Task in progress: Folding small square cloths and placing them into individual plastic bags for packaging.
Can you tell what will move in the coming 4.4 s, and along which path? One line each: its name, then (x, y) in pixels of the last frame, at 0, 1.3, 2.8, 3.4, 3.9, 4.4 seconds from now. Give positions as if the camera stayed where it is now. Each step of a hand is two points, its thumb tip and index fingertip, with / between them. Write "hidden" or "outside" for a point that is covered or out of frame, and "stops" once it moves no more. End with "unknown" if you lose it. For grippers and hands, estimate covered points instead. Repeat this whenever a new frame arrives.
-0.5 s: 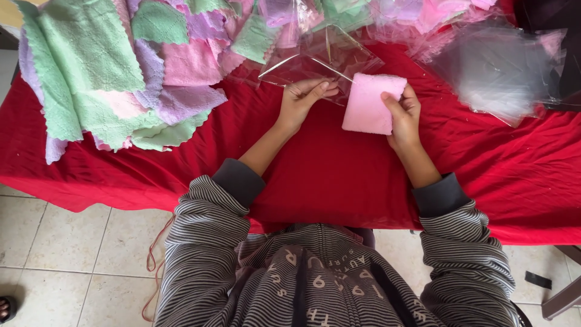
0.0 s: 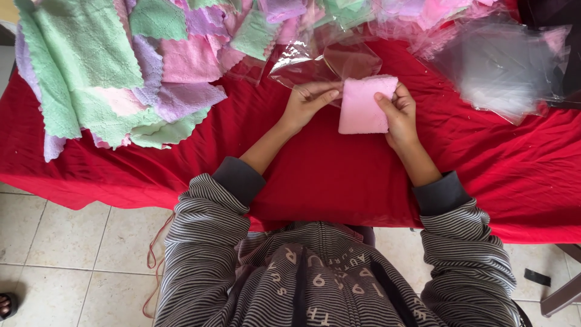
folded pink cloth: (367, 105) (348, 85) (338, 74) (344, 77) (347, 79) outside
clear plastic bag: (324, 62) (311, 55) (339, 79) (344, 85) (346, 89) (311, 9)
left hand: (338, 92)/(342, 82) (326, 78)/(327, 66) (338, 92)/(329, 78) (335, 107)/(329, 74) (335, 96)/(325, 79) (297, 2)/(290, 3)
right hand: (378, 93)/(381, 82) (367, 98)/(362, 89) (373, 91)/(362, 86) (359, 103)/(356, 94) (357, 106)/(361, 93) (362, 101)/(362, 89)

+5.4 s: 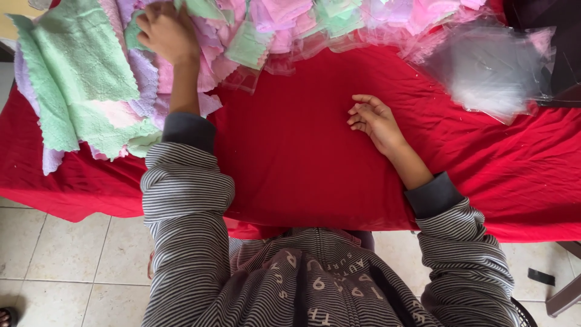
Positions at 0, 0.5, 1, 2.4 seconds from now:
right hand: (356, 109)/(353, 99) (359, 107)/(354, 100) (358, 105)/(353, 98) (424, 80)/(424, 79)

